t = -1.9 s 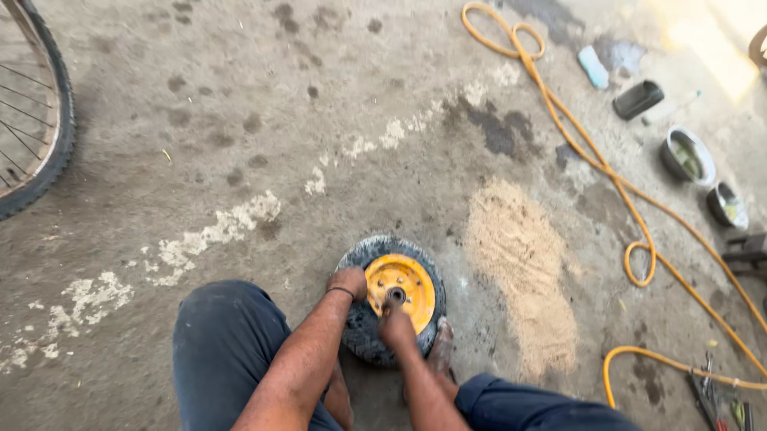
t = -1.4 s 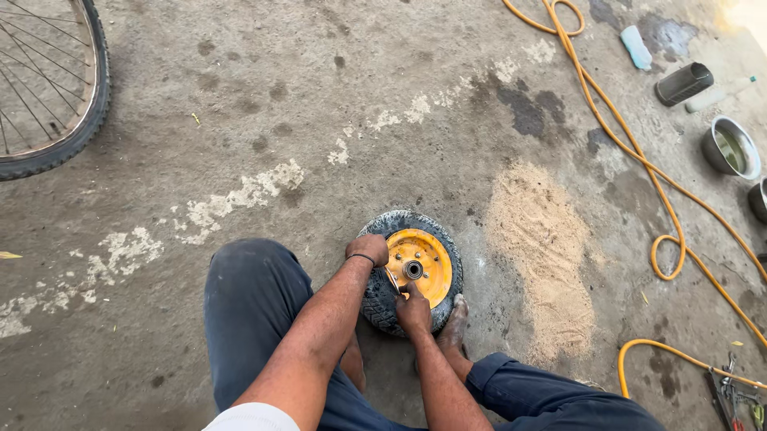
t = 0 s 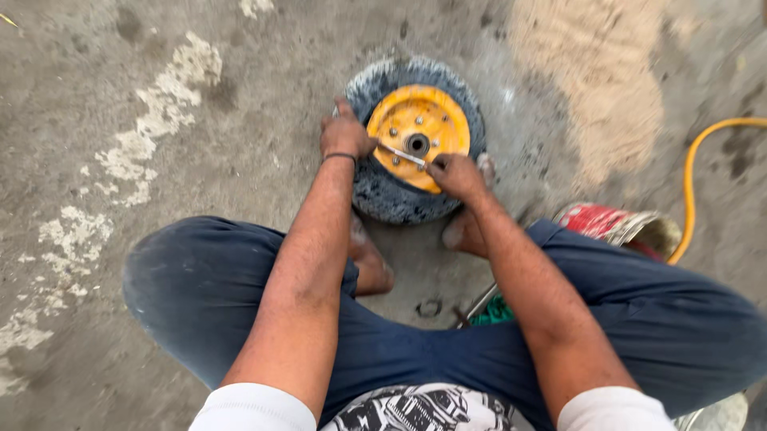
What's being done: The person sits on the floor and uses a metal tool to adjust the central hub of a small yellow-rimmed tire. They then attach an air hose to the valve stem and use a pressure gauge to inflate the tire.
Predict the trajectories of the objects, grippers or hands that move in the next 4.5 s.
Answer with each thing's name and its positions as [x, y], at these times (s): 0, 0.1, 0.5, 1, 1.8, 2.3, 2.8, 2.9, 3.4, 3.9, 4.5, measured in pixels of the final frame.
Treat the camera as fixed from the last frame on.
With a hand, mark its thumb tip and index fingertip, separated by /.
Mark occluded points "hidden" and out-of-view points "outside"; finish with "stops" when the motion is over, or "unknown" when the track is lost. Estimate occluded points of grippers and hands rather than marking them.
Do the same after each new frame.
long screwdriver with dark red handle: [417, 160] [415, 165] [416, 172] [411, 168] [417, 152] [409, 160] [383, 169] [379, 171] hidden hidden hidden
left hand: [379, 140]/[333, 91] [378, 139]/[330, 94] [379, 139]/[330, 99] [377, 135]/[334, 101] [384, 134]/[333, 101] [385, 137]/[335, 104] [389, 133]/[335, 101] [388, 132]/[334, 99] [393, 128]/[336, 96] [393, 128]/[337, 95] [394, 130]/[351, 116]
right hand: [421, 164]/[431, 164] [424, 169]/[431, 168] [426, 176]/[431, 175] [408, 173]/[425, 169] [421, 128]/[407, 153] [416, 156]/[409, 155] [389, 168]/[383, 168] [384, 167]/[384, 169] [369, 173]/[372, 173] [324, 199]/[323, 195] [332, 232]/[340, 217]

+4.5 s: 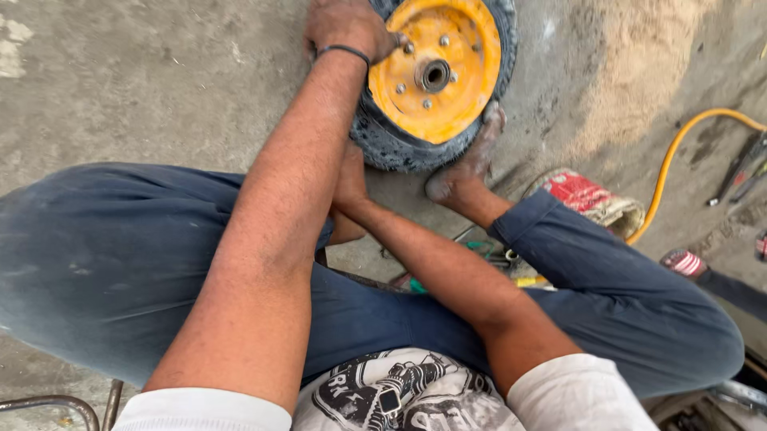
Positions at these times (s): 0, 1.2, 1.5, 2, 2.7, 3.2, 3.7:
long screwdriver with dark red handle: hidden hidden outside [445, 94] [427, 121] [431, 122] [448, 131]
left hand: [404, 40]/outside [401, 39]/outside [397, 41]/outside [393, 37]/outside [396, 40]/[362, 32] [401, 43]/[373, 32] [409, 46]/[370, 33]
right hand: [301, 156]/[313, 139] outside outside [468, 108]/[469, 94] [424, 124]/[443, 117] [434, 132]/[444, 121] [449, 131]/[453, 138]

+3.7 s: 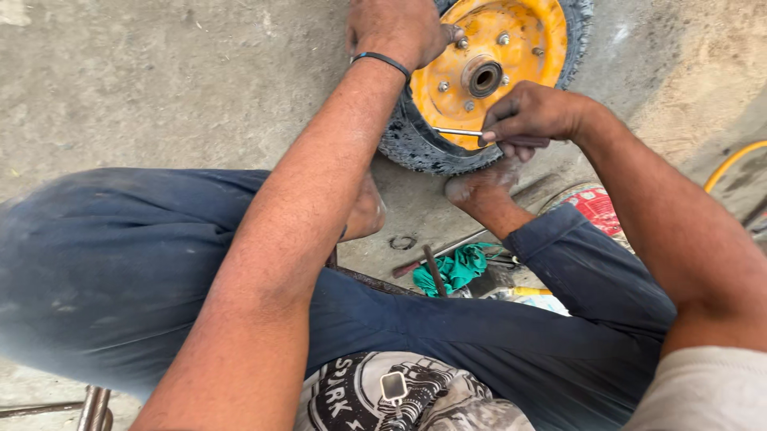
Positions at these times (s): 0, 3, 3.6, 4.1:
long screwdriver with dark red handle: [485, 134] [442, 178] [455, 163] [467, 150]
left hand: [461, 37]/[419, 12] [464, 4]/outside [430, 47]/[337, 6] [431, 35]/outside
right hand: [487, 136]/[489, 142] [441, 179]/[452, 177] [442, 162]/[450, 149] [475, 155]/[480, 146]

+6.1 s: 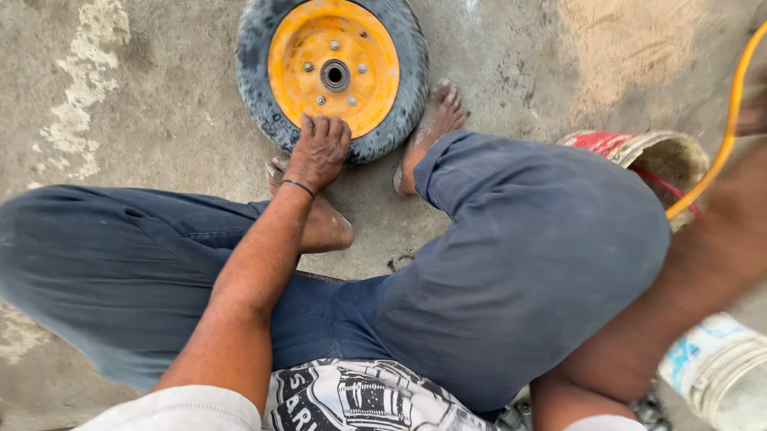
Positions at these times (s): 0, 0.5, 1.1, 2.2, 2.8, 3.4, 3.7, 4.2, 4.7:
small tire with yellow rim: [333, 72] [300, 65] [304, 63] [311, 64] [318, 66] [319, 66] [318, 69] [322, 89] [338, 107]
long screwdriver with dark red handle: [427, 247] [445, 237] [430, 247] stops
small valve core tool: hidden [463, 155] [471, 154] [760, 77] outside outside outside hidden hidden
left hand: [340, 143]/[340, 121] [305, 166]/[300, 143] [304, 186]/[293, 165] [339, 101]/[323, 80] [369, 137]/[356, 104] [333, 58]/[317, 48] [337, 26]/[336, 15] [346, 56]/[351, 48] [374, 86]/[376, 73]
right hand: [678, 86]/[682, 73] [430, 238]/[440, 233] [465, 158]/[477, 150] [741, 65]/[738, 52] outside outside outside outside [684, 36]/[690, 64]

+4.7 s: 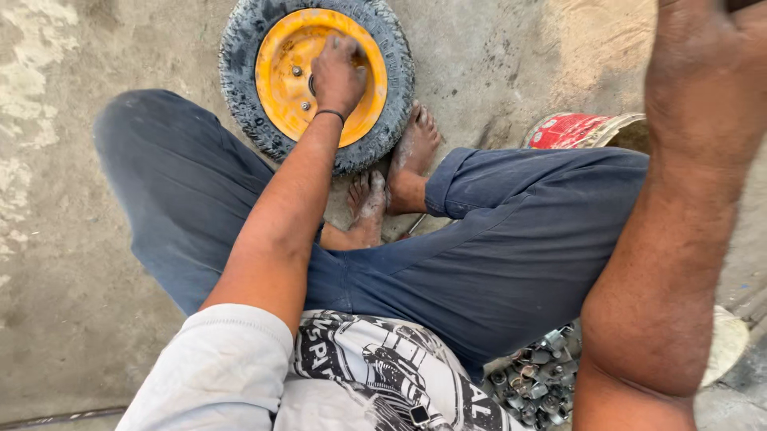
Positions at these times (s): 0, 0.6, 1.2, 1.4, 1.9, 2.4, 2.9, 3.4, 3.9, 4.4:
small valve core tool: hidden [588, 7] [523, 23] [510, 49] [499, 65] [509, 78] [477, 88] [382, 53] [365, 50] [381, 54]
left hand: [357, 57]/[359, 43] [359, 52]/[359, 39] [365, 51]/[360, 33] [363, 43]/[359, 34] [365, 39]/[362, 34] [370, 42]/[364, 34] [370, 48]/[366, 37] [365, 57]/[361, 44] [357, 64]/[362, 51] [359, 59]/[360, 45]
right hand: [669, 6]/[672, 36] outside [507, 25]/[502, 12] [499, 47]/[502, 40] [484, 71]/[498, 62] [492, 88]/[510, 78] [475, 96]/[483, 87] [366, 44]/[366, 33] [354, 45]/[353, 35] [360, 51]/[364, 42]

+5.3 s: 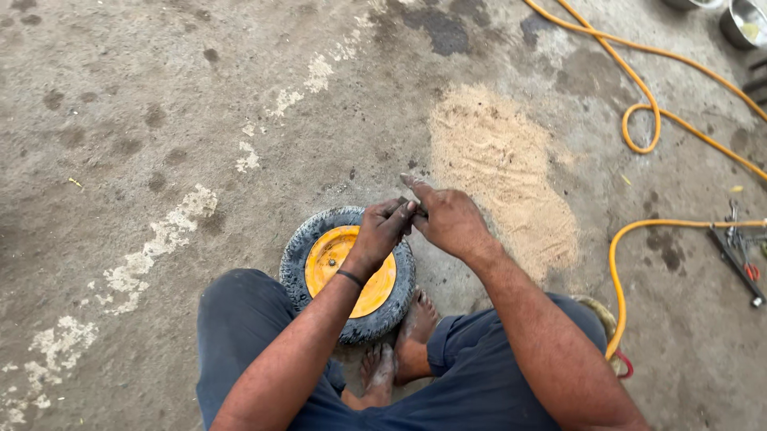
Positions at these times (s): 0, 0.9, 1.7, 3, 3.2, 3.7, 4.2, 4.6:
small valve core tool: [416, 211] [412, 208] [439, 206] [417, 216] [415, 221] [391, 200] [373, 196] [394, 189]
left hand: [410, 206]/[414, 219] [413, 217]/[415, 211] [348, 254]/[345, 253] [354, 267]/[325, 259] [354, 261]/[323, 264] [327, 265]/[328, 245] [315, 262]/[316, 265] [320, 262]/[320, 269]
right hand: [412, 219]/[407, 177] [407, 213]/[410, 197] [454, 196]/[452, 200] [425, 206]/[427, 209] [425, 211]/[426, 216] [391, 199]/[391, 191] [369, 202]/[373, 195] [389, 189]/[395, 183]

